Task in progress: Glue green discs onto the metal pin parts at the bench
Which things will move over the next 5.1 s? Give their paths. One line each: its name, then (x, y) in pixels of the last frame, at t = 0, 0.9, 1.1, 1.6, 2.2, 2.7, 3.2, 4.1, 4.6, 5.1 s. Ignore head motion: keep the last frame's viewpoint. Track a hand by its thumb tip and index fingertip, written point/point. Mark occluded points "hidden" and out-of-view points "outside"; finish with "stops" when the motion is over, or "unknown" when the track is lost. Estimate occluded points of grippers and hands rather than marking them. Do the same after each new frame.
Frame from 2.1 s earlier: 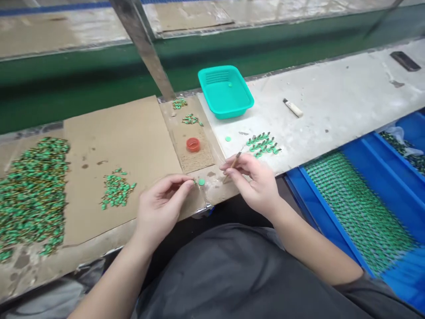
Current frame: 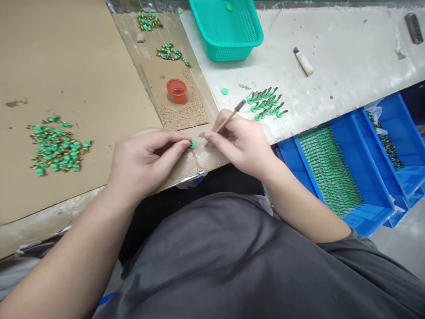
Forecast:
thin wooden glue brush: (227, 121) (204, 114) (197, 111) (220, 120) (213, 128) (204, 128) (236, 135) (232, 139) (235, 132) (219, 134)
small green disc: (193, 144) (194, 146) (194, 146) (194, 146) hidden hidden (169, 157) (178, 171) (202, 146) (201, 147)
green and gold pin part: (190, 144) hidden hidden hidden hidden hidden (150, 141) hidden (200, 144) (201, 143)
left hand: (188, 142)/(191, 143) (188, 142)/(191, 141) (189, 142)/(191, 142) (189, 141)/(188, 142) (190, 142)/(190, 141) (189, 142)/(191, 141) (156, 132)/(159, 139) (163, 131)/(166, 150) (194, 152)/(199, 143) (196, 151)/(196, 152)
right hand: (205, 134)/(212, 144) (187, 136)/(191, 139) (185, 134)/(186, 137) (198, 141)/(204, 150) (191, 142)/(193, 148) (188, 143)/(187, 147) (212, 144)/(214, 153) (212, 147)/(211, 155) (213, 145)/(212, 153) (200, 147)/(200, 153)

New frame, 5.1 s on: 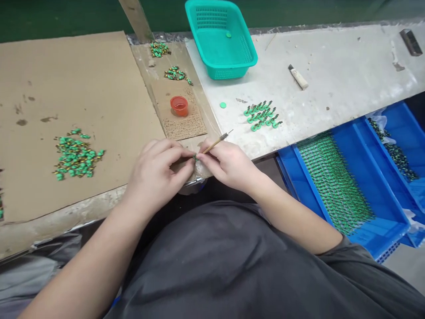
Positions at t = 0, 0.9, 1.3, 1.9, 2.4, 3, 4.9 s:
thin wooden glue brush: (215, 144) (236, 158) (295, 156) (296, 144) (291, 125) (296, 125) (263, 186)
small green disc: (197, 156) (202, 151) (239, 143) (279, 134) (278, 127) hidden hidden
green and gold pin part: (196, 152) (199, 150) (238, 141) (280, 131) (282, 123) hidden hidden
left hand: (194, 159)/(195, 160) (197, 157)/(191, 157) (263, 143)/(258, 144) (256, 125)/(245, 126) (250, 131)/(240, 134) (250, 125)/(245, 128) unknown
right hand: (197, 155)/(197, 161) (218, 163)/(216, 165) (280, 157)/(274, 162) (285, 146)/(275, 147) (276, 127)/(272, 134) (280, 126)/(276, 133) (257, 192)/(245, 184)

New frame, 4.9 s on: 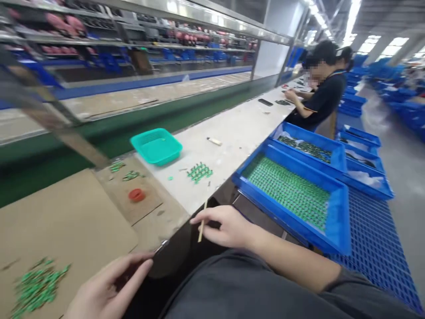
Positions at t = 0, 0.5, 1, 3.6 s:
thin wooden glue brush: (203, 222) (182, 174) (240, 164) hidden
right hand: (200, 228)/(189, 227) (178, 174)/(171, 175) (234, 166)/(229, 177) (389, 291)/(387, 295)

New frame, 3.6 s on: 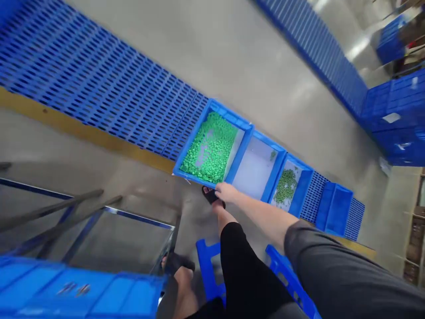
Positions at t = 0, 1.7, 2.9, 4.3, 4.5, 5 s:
handful of green discs: hidden (161, 239) outside outside stops
right hand: (207, 195)/(209, 190) (81, 265)/(123, 250) unknown

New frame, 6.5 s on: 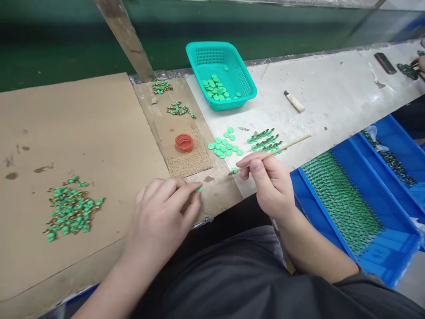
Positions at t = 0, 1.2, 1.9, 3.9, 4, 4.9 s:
thin wooden glue brush: (272, 153) (206, 106) (201, 111) (233, 193) (233, 188) (195, 115)
left hand: (198, 195)/(199, 189) (195, 217)/(200, 205) (196, 218)/(201, 203) (197, 220)/(207, 195) unknown
right hand: (252, 160)/(238, 169) (173, 131)/(185, 144) (172, 132)/(184, 143) (199, 187)/(197, 193) (202, 184)/(199, 188) (171, 130)/(182, 143)

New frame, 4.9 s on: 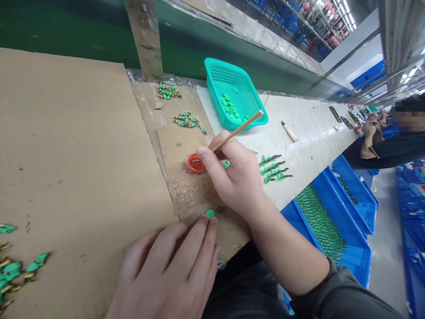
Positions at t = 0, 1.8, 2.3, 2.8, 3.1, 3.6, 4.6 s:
thin wooden glue brush: (232, 135) (272, 217) (278, 216) (276, 215) (283, 229) (307, 218) (328, 306)
small green disc: (210, 214) (212, 213) (212, 212) (213, 212) (213, 212) (212, 231) (215, 252)
left hand: (211, 247)/(217, 224) (206, 264)/(227, 231) (204, 259)/(220, 221) (202, 261)/(221, 224) (202, 262)/(223, 224) (216, 254)/(215, 231) unknown
right hand: (198, 148)/(208, 164) (224, 216)/(229, 227) (231, 215)/(233, 222) (227, 215)/(230, 223) (231, 219)/(231, 227) (262, 216)/(261, 226) (276, 289)/(264, 292)

